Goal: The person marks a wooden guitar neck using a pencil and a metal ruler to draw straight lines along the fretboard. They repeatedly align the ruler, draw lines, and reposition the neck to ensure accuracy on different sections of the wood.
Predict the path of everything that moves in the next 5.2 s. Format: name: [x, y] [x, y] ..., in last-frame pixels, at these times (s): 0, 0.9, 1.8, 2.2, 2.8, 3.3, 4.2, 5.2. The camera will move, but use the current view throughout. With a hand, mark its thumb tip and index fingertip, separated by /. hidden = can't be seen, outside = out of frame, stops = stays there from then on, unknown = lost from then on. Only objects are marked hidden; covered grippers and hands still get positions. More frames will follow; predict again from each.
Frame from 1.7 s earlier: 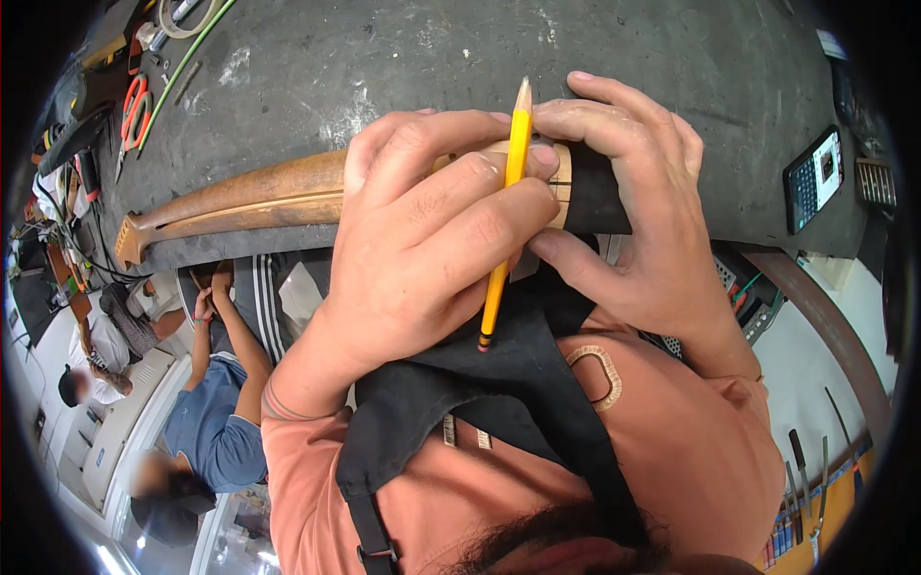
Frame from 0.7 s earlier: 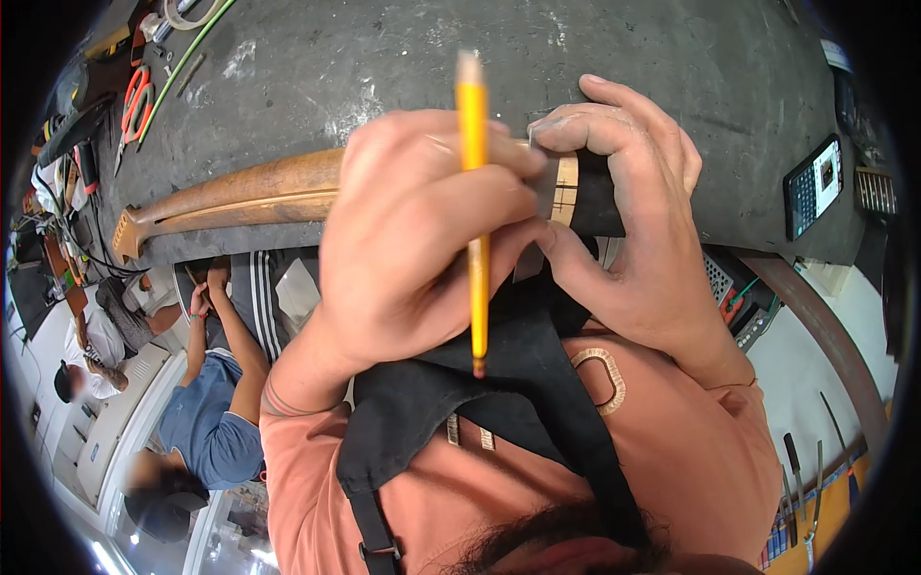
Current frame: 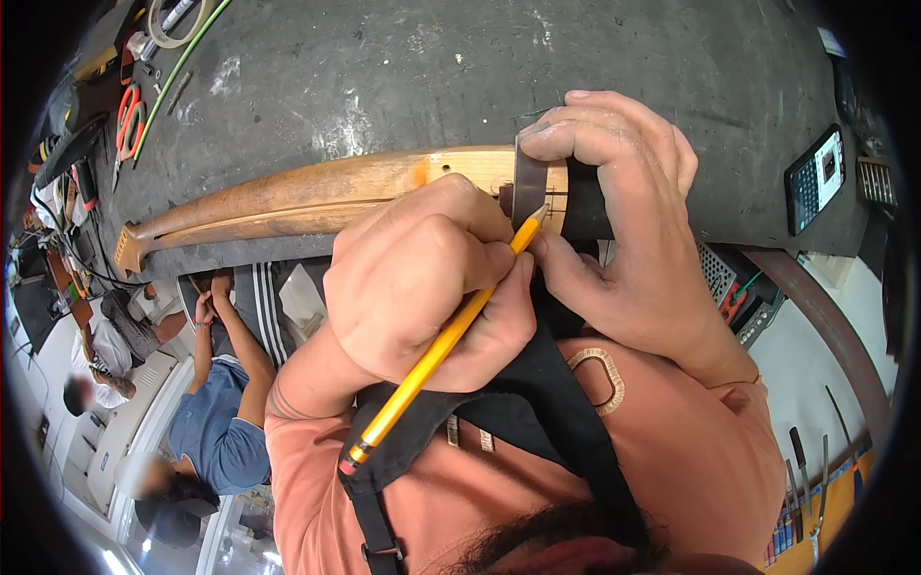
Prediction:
yellow pencil: [443, 342] [450, 344] [493, 362] [499, 361] [496, 358] [490, 367] [487, 375] hidden
flat metal blade used as a ruler: [530, 184] [530, 183] [524, 184] [520, 183] [518, 182] [519, 185] [520, 184] outside
left hand: [520, 254]/[489, 256] [526, 245]/[486, 250] [527, 236]/[505, 268] [526, 238]/[505, 272] [519, 243]/[499, 272] [513, 247]/[512, 258] [517, 251]/[518, 260] [248, 98]/[233, 84]
right hand: [567, 232]/[537, 146] [563, 235]/[534, 146] [563, 240]/[532, 152] [558, 241]/[532, 151] [558, 240]/[529, 149] [560, 238]/[529, 149] [565, 236]/[528, 147] [685, 44]/[661, 25]

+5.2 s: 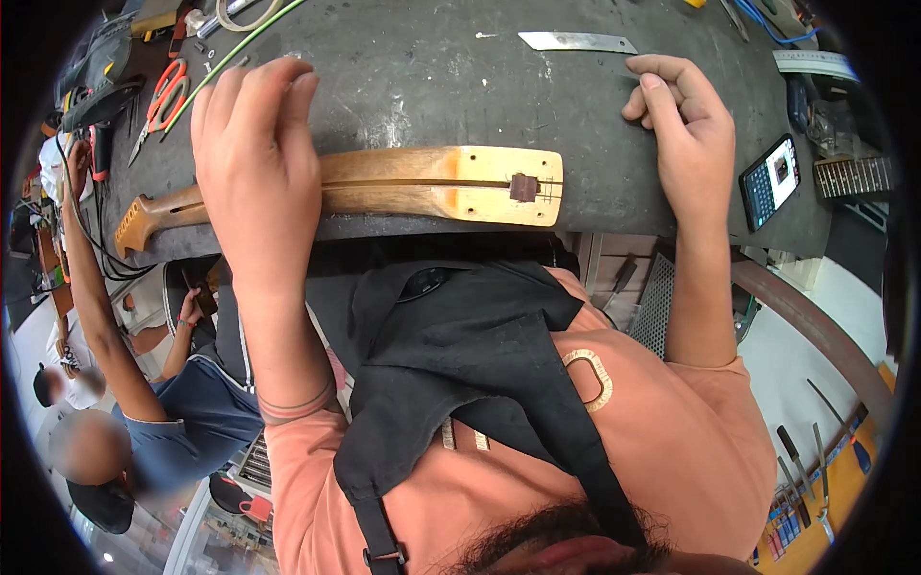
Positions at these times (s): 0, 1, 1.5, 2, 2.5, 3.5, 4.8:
short green-tipped metal rod: [229, 77] [229, 77] [229, 77] [229, 77] [229, 77] [518, 130] [554, 139]
left hand: [310, 85]/[303, 69] [300, 198]/[281, 164] [251, 178]/[224, 161] [279, 166]/[277, 146] [215, 142]/[206, 122] [520, 128]/[536, 72] [558, 134]/[563, 105]
right hand: [647, 77]/[630, 64] [671, 67]/[677, 42] [684, 72]/[668, 54] [692, 68]/[660, 69] [660, 64]/[647, 71] [629, 51]/[625, 58] [629, 54]/[632, 68]

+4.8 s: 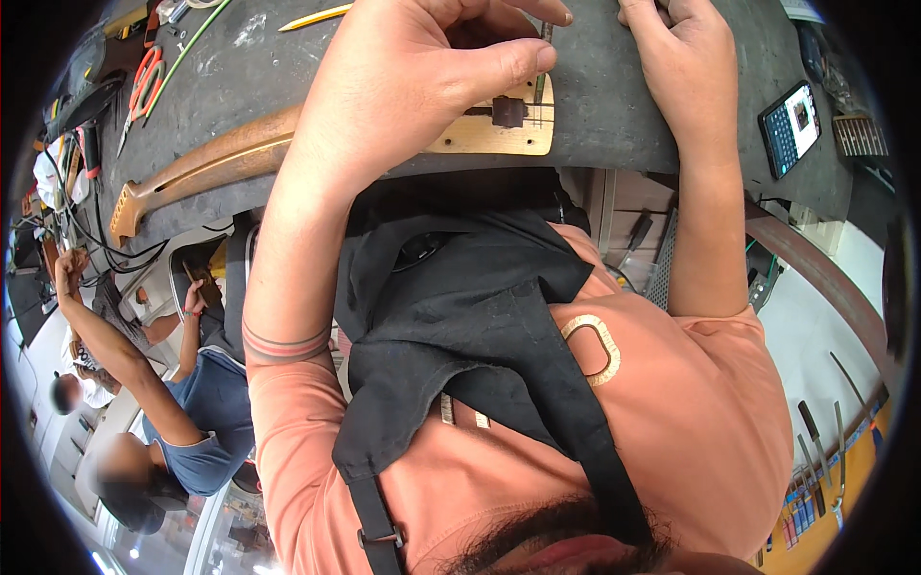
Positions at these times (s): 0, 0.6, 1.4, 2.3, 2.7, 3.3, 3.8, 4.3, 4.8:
short green-tipped metal rod: [544, 60] [259, 17] [209, 57] stops
short green-tipped metal rod: outside outside outside outside outside [548, 58] [540, 58] [540, 64] outside
left hand: [547, 55]/[552, 26] [241, 10]/outside [189, 135]/[178, 139] [183, 144]/[180, 141] [180, 141]/[177, 139] [531, 72]/[525, 40] [536, 60]/[537, 34] [528, 58]/[530, 30] [459, 33]/outside
right hand: outside outside/[646, 16] outside outside outside [560, 99]/[569, 95] [563, 89]/[559, 79] [557, 93]/[557, 78] outside

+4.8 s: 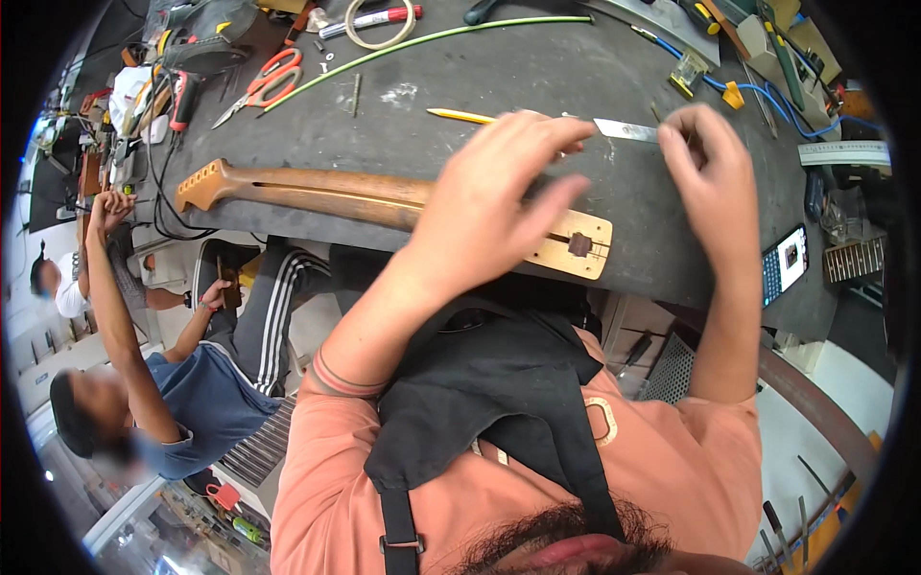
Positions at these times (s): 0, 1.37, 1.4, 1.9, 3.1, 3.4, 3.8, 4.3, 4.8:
short green-tipped metal rod: [355, 95] [614, 217] [614, 218] [613, 224] hidden hidden hidden hidden hidden
short green-tipped metal rod: [658, 116] hidden hidden hidden [595, 69] [591, 68] [593, 64] stops
left hand: [567, 178]/[578, 144] [602, 222]/[607, 206] [601, 223]/[607, 207] [608, 226]/[607, 203] [429, 148]/[418, 145] [432, 150]/[421, 148] [430, 153]/[417, 150] [463, 232]/[461, 183] [477, 259]/[506, 217]
right hand: [668, 134]/[674, 129] [647, 86]/[647, 81] [647, 86]/[647, 81] [651, 88]/[650, 82] [618, 78]/[632, 81] [618, 77]/[630, 76] [624, 71]/[629, 68] [623, 72]/[625, 64] [621, 74]/[626, 61]

